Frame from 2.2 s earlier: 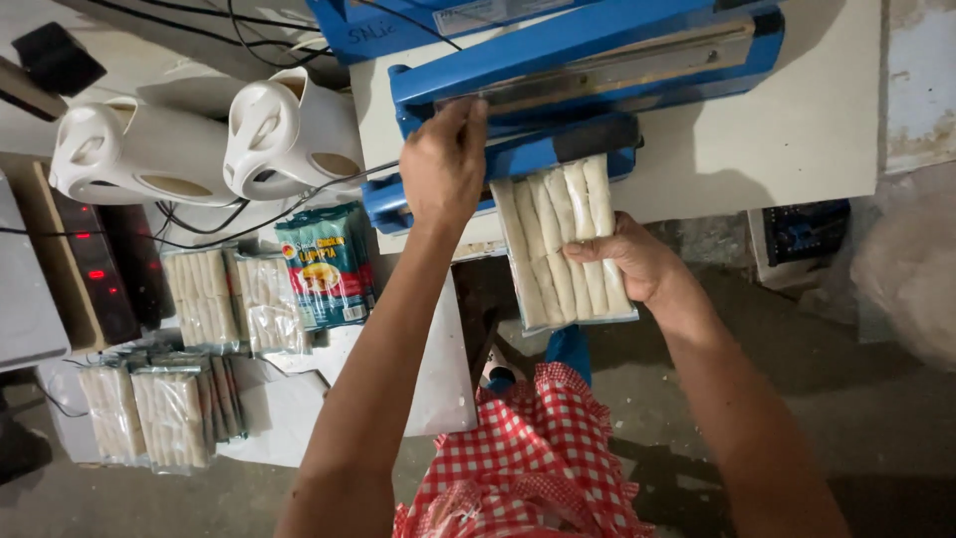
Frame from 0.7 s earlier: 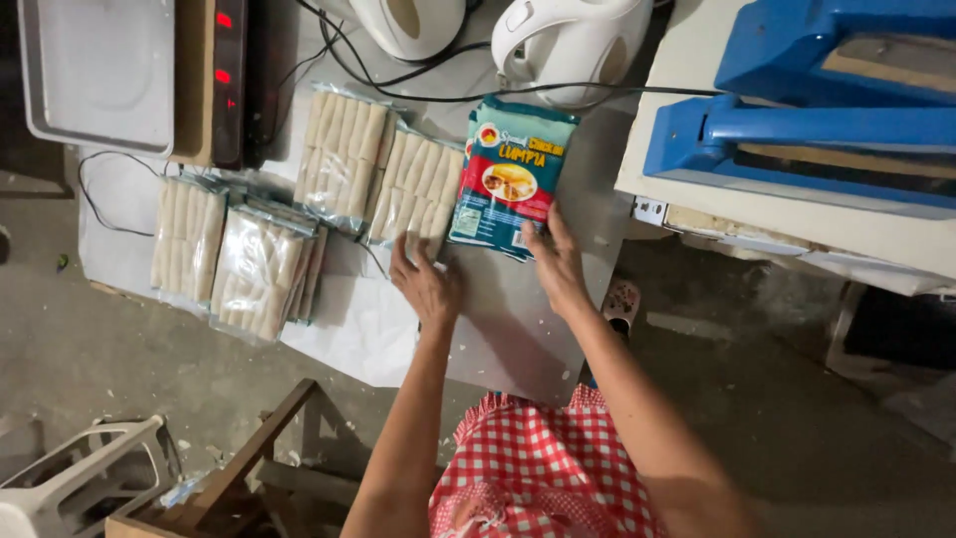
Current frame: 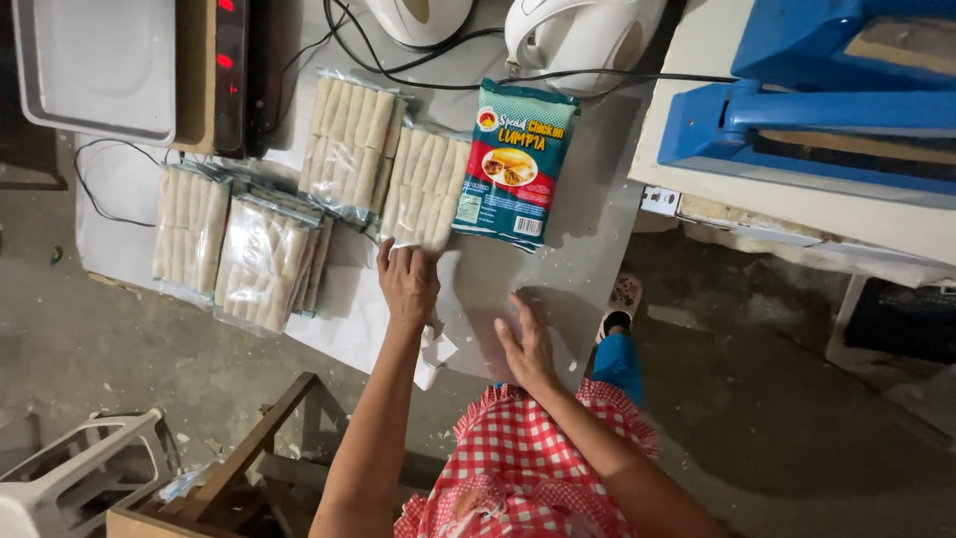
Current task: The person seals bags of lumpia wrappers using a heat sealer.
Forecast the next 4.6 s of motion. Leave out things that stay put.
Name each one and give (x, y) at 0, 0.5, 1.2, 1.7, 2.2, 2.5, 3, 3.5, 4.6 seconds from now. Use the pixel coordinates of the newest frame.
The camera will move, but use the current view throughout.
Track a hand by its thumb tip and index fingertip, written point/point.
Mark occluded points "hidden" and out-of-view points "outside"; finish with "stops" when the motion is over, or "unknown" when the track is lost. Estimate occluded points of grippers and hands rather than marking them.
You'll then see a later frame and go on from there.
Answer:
teal and clear bag of lumpia: (426, 188) (521, 348) (702, 431) (798, 378) (813, 356) (908, 365) (840, 249) (855, 241) (819, 256)
left hand: (433, 250)/(425, 263) (479, 361)/(457, 324) (682, 375)/(685, 339) (871, 365)/(886, 349) outside (908, 307)/(864, 288) (832, 164)/(802, 162) (950, 242)/outside (888, 83)/(839, 107)
right hand: (496, 325)/(511, 294) (522, 365)/(531, 334) (656, 437)/(649, 419) (725, 405)/(732, 404) (781, 387)/(789, 358) (855, 387)/(859, 360) (819, 285)/(818, 255) (849, 256)/(829, 226) (845, 252)/(819, 239)

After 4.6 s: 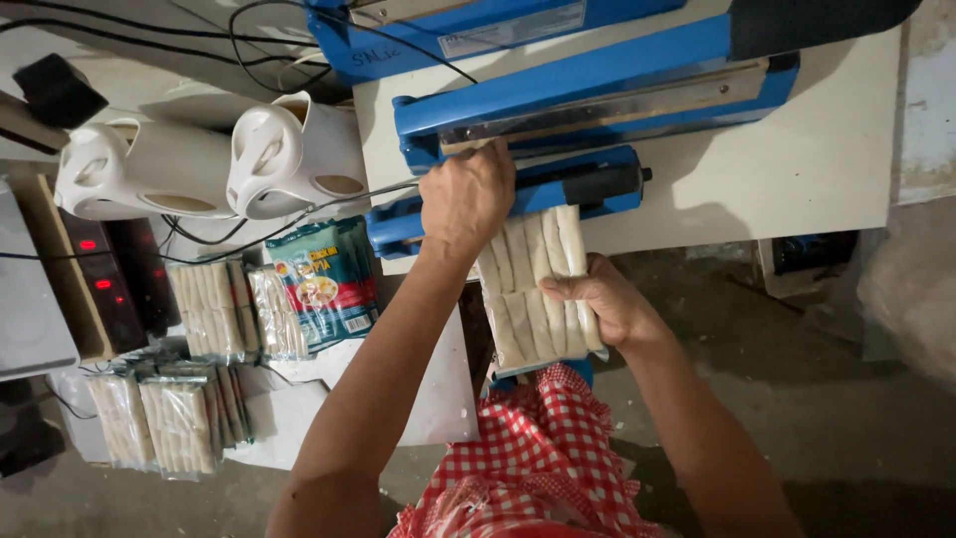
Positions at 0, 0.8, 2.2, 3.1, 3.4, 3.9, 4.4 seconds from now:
teal and clear bag of lumpia: (538, 287) (542, 287) (511, 347) (316, 399) (300, 272) (305, 282) (305, 282)
teal and clear bag of lumpia: (276, 311) (276, 311) (276, 311) (276, 311) (276, 311) (320, 325) (338, 359)
left hand: (502, 151)/(490, 174) (496, 136)/(479, 165) (469, 417)/(469, 374) (338, 401)/(319, 353) (310, 298)/(270, 277) (352, 358)/(338, 343) (380, 366)/(369, 362)
right hand: (536, 285)/(534, 272) (542, 288)/(541, 275) (523, 371)/(515, 332) (323, 399)/(338, 389) (323, 299)/(356, 249) (392, 373)/(418, 343) (384, 430)/(397, 373)

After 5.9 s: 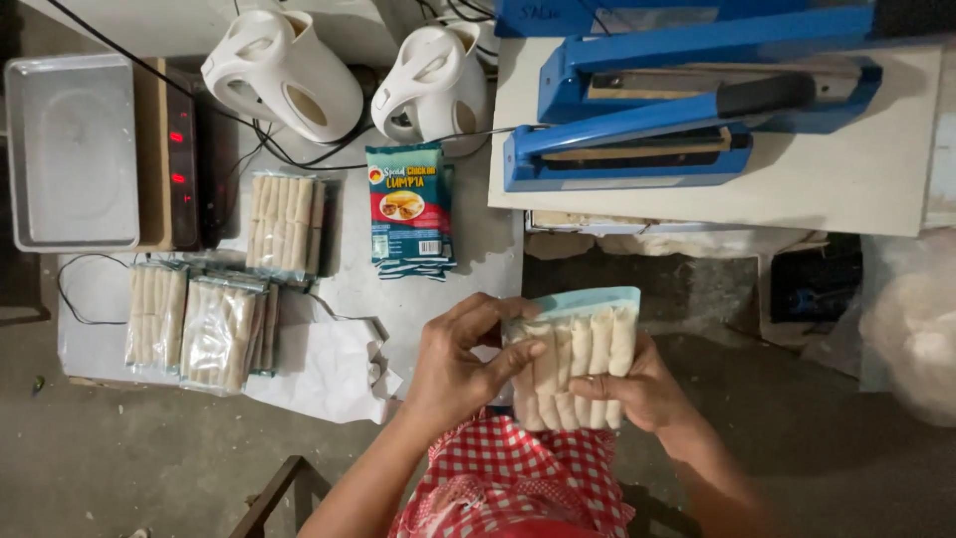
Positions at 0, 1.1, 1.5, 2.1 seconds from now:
teal and clear bag of lumpia: (574, 359) (593, 426) (606, 353) (643, 255)
left hand: (536, 346)/(532, 316) (599, 348)/(600, 345) (632, 308)/(592, 243) (636, 185)/(626, 179)
right hand: (574, 387)/(567, 354) (585, 447)/(561, 393) (628, 373)/(612, 359) (644, 282)/(634, 256)

